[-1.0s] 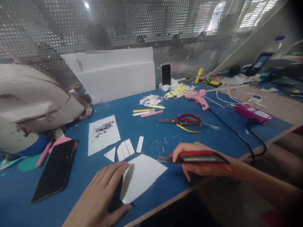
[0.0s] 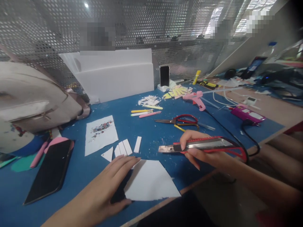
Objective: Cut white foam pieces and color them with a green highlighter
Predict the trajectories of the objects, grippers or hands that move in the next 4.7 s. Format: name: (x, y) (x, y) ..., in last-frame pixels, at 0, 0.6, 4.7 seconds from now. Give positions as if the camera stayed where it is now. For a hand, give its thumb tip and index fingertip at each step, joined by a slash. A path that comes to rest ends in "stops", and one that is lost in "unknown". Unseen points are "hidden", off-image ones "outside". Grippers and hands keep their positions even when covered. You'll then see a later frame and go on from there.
red utility knife: (204, 146) (204, 150) (188, 156)
white foam sheet: (151, 181) (161, 179) (156, 167)
left hand: (125, 193)/(136, 161) (136, 183)/(154, 167) (153, 199)/(159, 185)
right hand: (188, 152)/(184, 151) (186, 153)/(179, 150) (163, 160)/(157, 156)

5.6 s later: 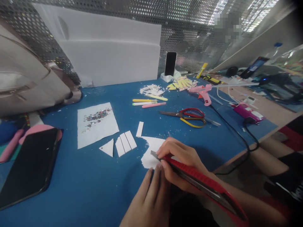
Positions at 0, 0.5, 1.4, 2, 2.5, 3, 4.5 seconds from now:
red utility knife: (201, 183) (200, 181) (194, 189) (186, 201) (186, 210) (187, 213) (204, 200)
left hand: (171, 199)/(171, 177) (171, 197)/(173, 176) (176, 202)/(180, 179) (177, 207)/(181, 180) (175, 208)/(184, 184) (175, 208)/(182, 185) (169, 208)/(176, 192)
right hand: (164, 164)/(163, 162) (162, 159)/(163, 161) (159, 162)/(160, 165) (158, 173)/(161, 179) (160, 183)/(165, 188) (162, 187)/(167, 193) (167, 176)/(163, 180)

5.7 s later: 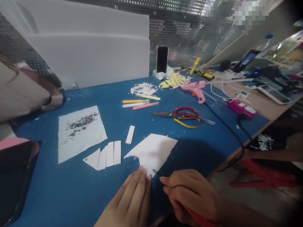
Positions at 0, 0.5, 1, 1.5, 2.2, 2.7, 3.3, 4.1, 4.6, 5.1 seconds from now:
red utility knife: (194, 214) (247, 201) (187, 170) (230, 184) (176, 184) (176, 166) (176, 164) (182, 180) (192, 193) (193, 197)
white foam sheet: (152, 151) (153, 156) (155, 168) (155, 174) (136, 161) (134, 164) (142, 175) (137, 165) stops
left hand: (143, 203)/(152, 183) (146, 205)/(154, 183) (151, 222)/(157, 189) (154, 211)/(159, 186) (144, 205)/(156, 184) (133, 197)/(149, 182) (139, 188)/(149, 178) (139, 182)/(146, 171) (138, 186)/(147, 174) (139, 183)/(146, 172)
right hand: (170, 192)/(175, 202) (197, 171)/(191, 177) (186, 156)/(170, 151) (176, 158)/(168, 162) (149, 165)/(147, 166) (142, 155)/(147, 160) (142, 153)/(149, 160) (146, 161)/(151, 168) (152, 169)/(157, 176) (154, 172)/(160, 179)

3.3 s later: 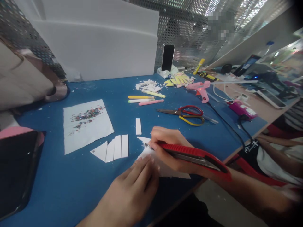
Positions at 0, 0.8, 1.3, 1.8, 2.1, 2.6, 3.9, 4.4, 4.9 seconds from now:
red utility knife: (189, 156) (195, 172) (206, 183) (207, 187) (207, 187) (233, 172) (189, 200) (193, 205) (203, 213)
white foam sheet: (159, 164) (153, 155) (154, 155) (154, 153) (154, 153) (163, 164) (150, 149) (151, 152) (155, 156)
left hand: (150, 179)/(159, 171) (150, 173)/(155, 164) (149, 177)/(156, 167) (150, 175)/(156, 165) (150, 173)/(155, 165) (168, 209)/(170, 186) (167, 199)/(171, 179) (166, 215)/(175, 191) (167, 214)/(173, 187)
right hand: (153, 145)/(161, 152) (157, 153)/(163, 160) (164, 161)/(169, 167) (166, 164)/(173, 170) (167, 166)/(173, 172) (182, 153)/(177, 158) (150, 175)/(153, 181) (155, 181)/(159, 188) (158, 190)/(166, 200)

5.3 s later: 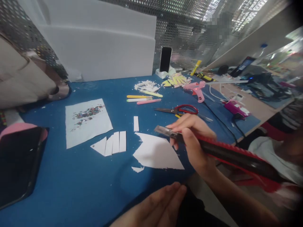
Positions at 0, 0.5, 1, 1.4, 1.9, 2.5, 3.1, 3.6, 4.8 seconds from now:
red utility knife: (220, 151) (179, 148) (188, 177) (190, 178) (192, 180) (193, 181) (192, 181) (212, 149) (169, 123)
left hand: (167, 219)/(181, 199) (164, 205)/(177, 184) (155, 204)/(169, 188) (151, 203)/(167, 189) (151, 203)/(167, 188) (153, 201)/(166, 188) (153, 207)/(159, 190) (156, 194)/(172, 175) (159, 195)/(172, 181)
right hand: (184, 128)/(176, 135) (155, 143)/(154, 140) (155, 180)/(153, 171) (154, 179)/(154, 172) (155, 186)/(157, 174) (156, 184)/(155, 177) (153, 183)/(156, 177) (173, 141)/(173, 134) (163, 161)/(159, 153)

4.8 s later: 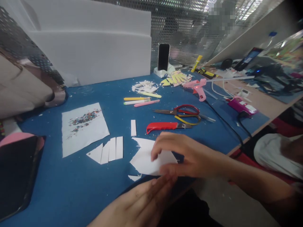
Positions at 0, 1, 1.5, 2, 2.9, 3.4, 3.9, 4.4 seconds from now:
white foam sheet: (148, 158) (148, 158) (148, 158) (148, 158) (148, 158) (148, 158) (148, 158) (160, 171)
left hand: (156, 207)/(171, 191) (153, 212)/(164, 202) (156, 210)/(165, 203) (154, 215)/(164, 204) (154, 215)/(168, 195) (150, 216)/(164, 196) outside/(170, 218) (133, 160)/(133, 154)
right hand: (158, 172)/(155, 163) (150, 200)/(154, 193) (151, 201)/(155, 193) (150, 204)/(156, 192) (142, 201)/(153, 191) (132, 200)/(154, 192) (148, 156)/(153, 140) (157, 169)/(157, 149)

